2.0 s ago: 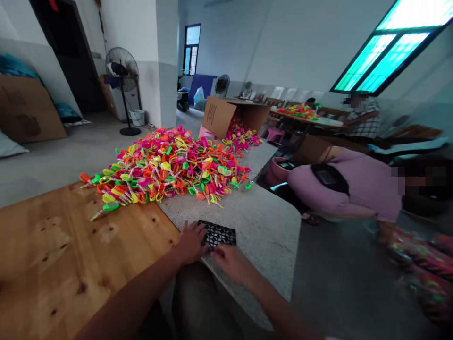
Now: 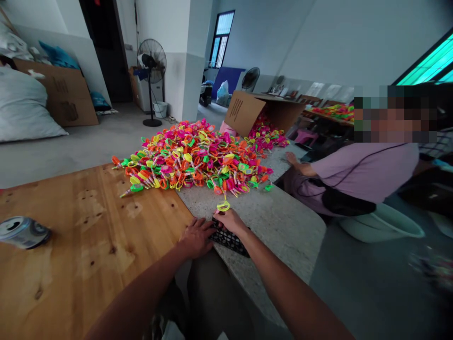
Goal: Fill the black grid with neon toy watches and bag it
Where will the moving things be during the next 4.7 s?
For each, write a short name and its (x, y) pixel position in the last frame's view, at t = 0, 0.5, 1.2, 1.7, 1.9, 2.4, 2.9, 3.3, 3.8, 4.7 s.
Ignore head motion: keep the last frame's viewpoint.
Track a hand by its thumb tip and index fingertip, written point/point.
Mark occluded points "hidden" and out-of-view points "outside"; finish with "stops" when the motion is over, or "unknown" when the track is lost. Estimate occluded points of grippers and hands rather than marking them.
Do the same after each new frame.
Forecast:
orange toy watch: hidden hidden hidden hidden hidden hidden hidden (244, 207) (231, 204) (220, 193)
left hand: (212, 246)/(218, 232) (213, 246)/(218, 232) (214, 245)/(217, 231) (213, 244)/(217, 230) (211, 244)/(217, 231) (209, 240)/(216, 230) (209, 240)/(216, 230) (210, 240)/(215, 230) (211, 240)/(215, 230) (212, 220)/(213, 212)
right hand: (214, 216)/(213, 217) (215, 217)/(211, 214) (216, 215)/(212, 215) (214, 216)/(213, 217) (214, 216)/(216, 217) (223, 211)/(219, 211) unknown

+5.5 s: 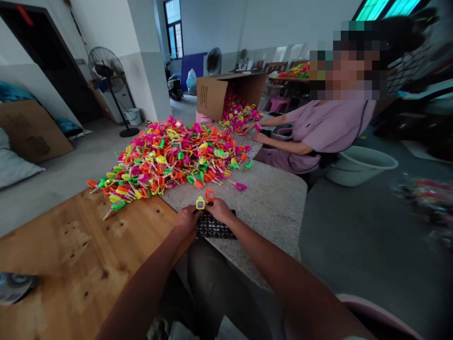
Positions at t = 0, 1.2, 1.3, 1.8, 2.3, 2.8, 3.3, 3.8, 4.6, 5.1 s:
orange toy watch: (210, 195) (198, 196) stops
pink toy watch: (241, 187) hidden hidden (231, 197) (207, 199) (208, 200) (206, 202) stops
green toy watch: hidden hidden hidden hidden hidden hidden hidden hidden (223, 182) (209, 195)
right hand: (204, 205)/(205, 209) (234, 186)/(233, 186) (232, 189)/(232, 190) (230, 204)/(230, 198) (204, 208)/(204, 210) (204, 208)/(206, 213) (203, 209)/(205, 211) (209, 203)/(207, 207) (213, 195)/(218, 196) (207, 205)/(206, 210)

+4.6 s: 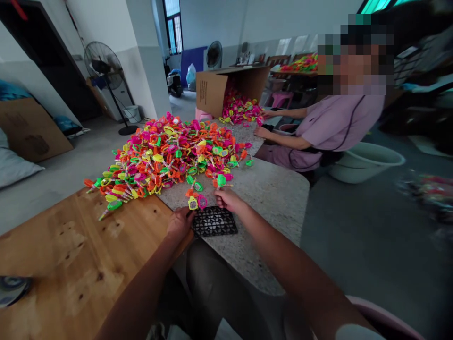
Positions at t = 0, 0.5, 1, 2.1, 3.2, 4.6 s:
green toy watch: (222, 180) (208, 194) (207, 192) (202, 194) stops
orange toy watch: hidden (218, 184) (218, 184) (218, 184) (217, 195) (215, 198)
right hand: (211, 194)/(215, 195) (204, 205)/(203, 210) (204, 205)/(204, 206) (204, 208)/(204, 210) (209, 204)/(210, 208) (208, 207)/(210, 212)

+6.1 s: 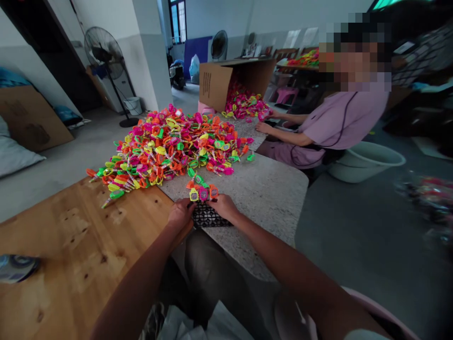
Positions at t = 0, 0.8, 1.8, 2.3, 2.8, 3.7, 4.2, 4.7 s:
green toy watch: hidden hidden (215, 173) (215, 173) (215, 173) (215, 173) (226, 178) (225, 192)
right hand: (207, 202)/(209, 205) (215, 197)/(212, 198) (210, 191)/(212, 192) (225, 187)/(223, 187) (212, 196)/(215, 199) (218, 184)/(218, 187) (221, 185)/(221, 191) (221, 202)/(219, 205)

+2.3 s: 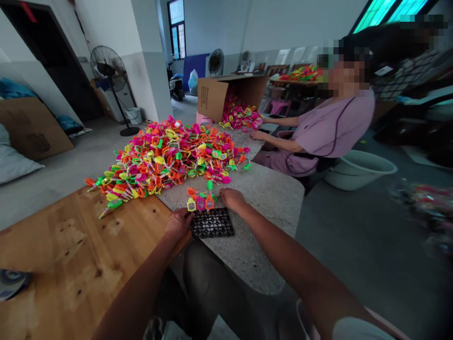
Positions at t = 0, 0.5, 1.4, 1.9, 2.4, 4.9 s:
green toy watch: (210, 185) (210, 185) (210, 185) (223, 188) (222, 202) (218, 203)
right hand: (223, 196)/(221, 196) (210, 206)/(213, 209) (216, 193)/(216, 196) (219, 194)/(219, 201) (219, 211)/(217, 214) (218, 212)/(217, 213)

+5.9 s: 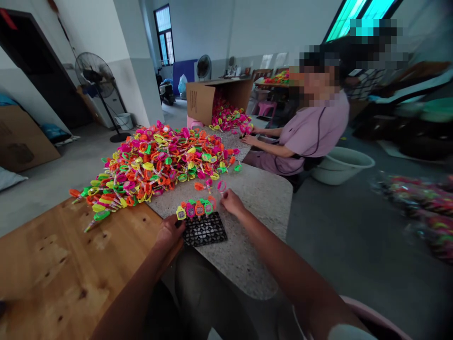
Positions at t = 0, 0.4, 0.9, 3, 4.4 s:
pink toy watch: (221, 186) (223, 201) (220, 198) (214, 200) (214, 200)
pink toy watch: hidden hidden hidden (207, 182) (225, 198)
right hand: (220, 200)/(221, 196) (228, 210)/(226, 210) (218, 209)/(217, 212) (212, 192)/(214, 196) (216, 208)/(217, 208)

